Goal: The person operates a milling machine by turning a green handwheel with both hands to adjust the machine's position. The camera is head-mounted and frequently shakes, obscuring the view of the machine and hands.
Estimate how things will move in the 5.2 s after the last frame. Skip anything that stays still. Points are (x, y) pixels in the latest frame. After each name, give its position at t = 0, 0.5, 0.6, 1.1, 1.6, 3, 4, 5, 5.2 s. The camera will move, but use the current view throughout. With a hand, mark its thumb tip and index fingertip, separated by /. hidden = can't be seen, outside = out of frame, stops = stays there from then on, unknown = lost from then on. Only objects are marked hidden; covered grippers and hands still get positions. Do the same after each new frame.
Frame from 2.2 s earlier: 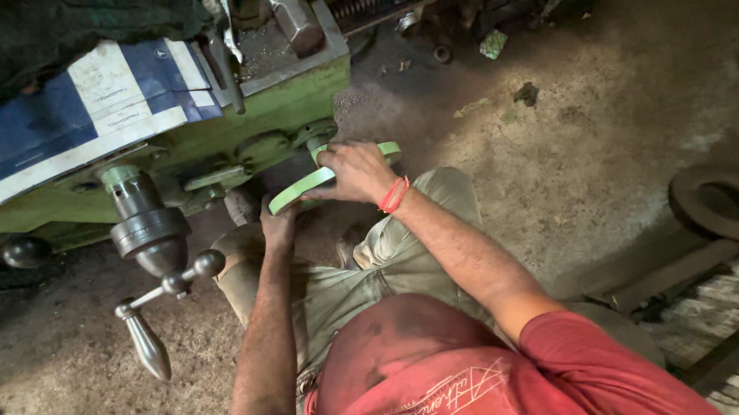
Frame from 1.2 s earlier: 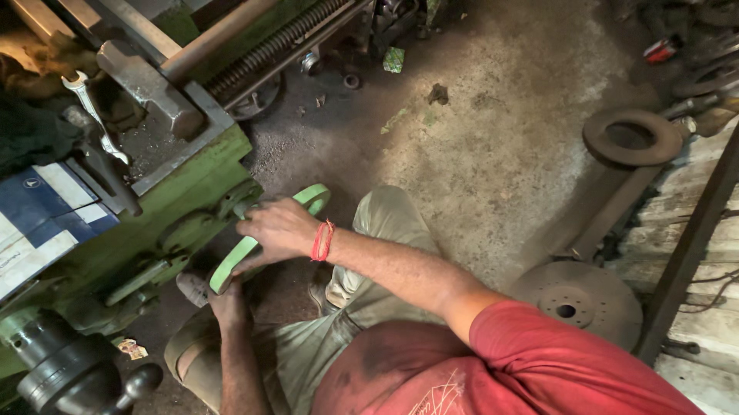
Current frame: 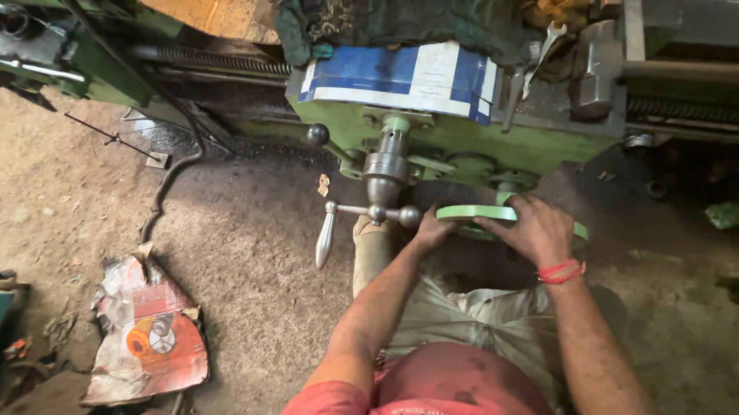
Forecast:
left hand: (459, 223)/(453, 204) (464, 224)/(454, 208) (464, 224)/(450, 206) (463, 225)/(446, 205) (463, 226)/(452, 209) (464, 228)/(457, 212) (464, 229)/(460, 216) stops
right hand: (478, 221)/(510, 204) (473, 224)/(504, 207) (473, 224)/(503, 206) (471, 225)/(503, 208) (469, 225)/(503, 210) (464, 226)/(498, 207) (459, 225)/(492, 208) (459, 226)/(493, 210) (460, 228)/(492, 214)

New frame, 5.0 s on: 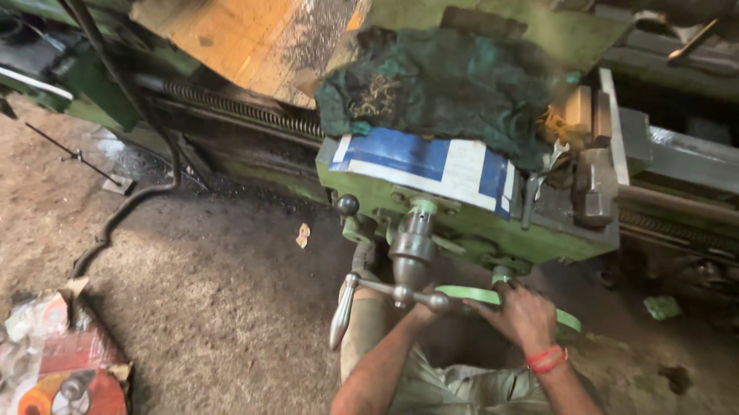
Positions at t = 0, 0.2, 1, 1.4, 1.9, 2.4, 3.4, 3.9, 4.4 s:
left hand: (454, 297)/(447, 281) (457, 301)/(449, 285) (456, 301)/(454, 286) (455, 304)/(454, 286) (451, 297)/(447, 282) (454, 293)/(447, 284) (447, 277)/(434, 283) stops
right hand: (467, 302)/(498, 290) (468, 305)/(496, 293) (464, 301)/(489, 283) (462, 300)/(489, 283) (461, 297)/(492, 292) (462, 300)/(480, 290) (496, 310)/(525, 296) stops

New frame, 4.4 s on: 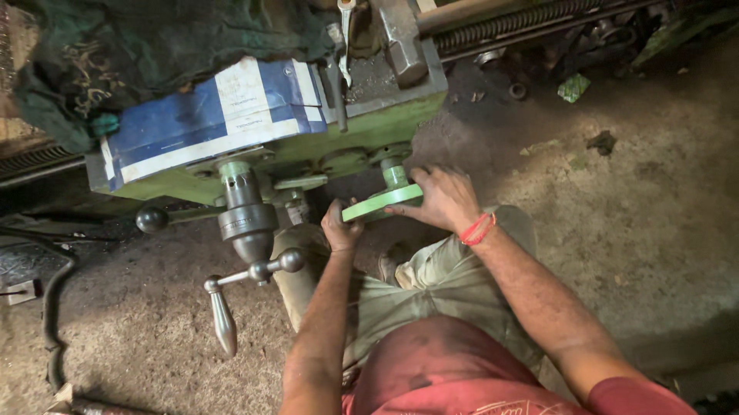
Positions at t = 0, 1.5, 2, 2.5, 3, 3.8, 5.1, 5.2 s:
left hand: (356, 200)/(347, 211) (355, 200)/(348, 212) (357, 200)/(349, 212) (356, 200)/(348, 212) (357, 200)/(350, 213) (366, 205)/(354, 201) (381, 210)/(366, 199) (378, 212)/(365, 199)
right hand: (389, 212)/(416, 182) (385, 213)/(410, 179) (383, 213)/(411, 181) (384, 214)/(410, 181) (381, 215)/(410, 181) (382, 212)/(414, 177) (405, 209)/(425, 183) (403, 210)/(420, 182)

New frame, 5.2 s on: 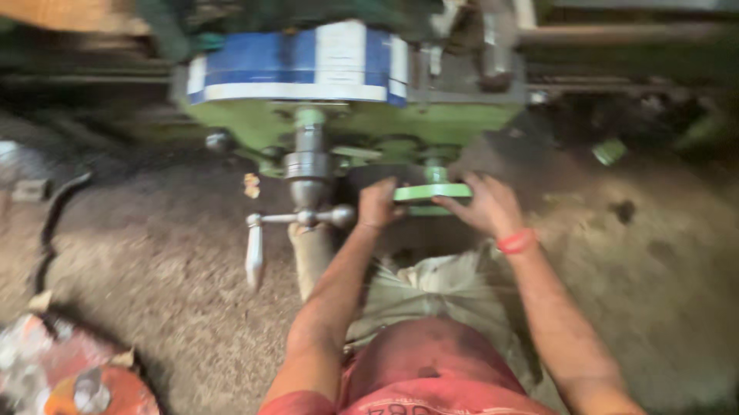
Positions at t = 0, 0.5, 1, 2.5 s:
left hand: (403, 205)/(395, 189) (403, 189)/(388, 192) (403, 197)/(389, 193) (375, 158)/(375, 182)
right hand: (438, 200)/(459, 181) (430, 199)/(458, 175) (431, 203)/(458, 179) (422, 201)/(451, 174)

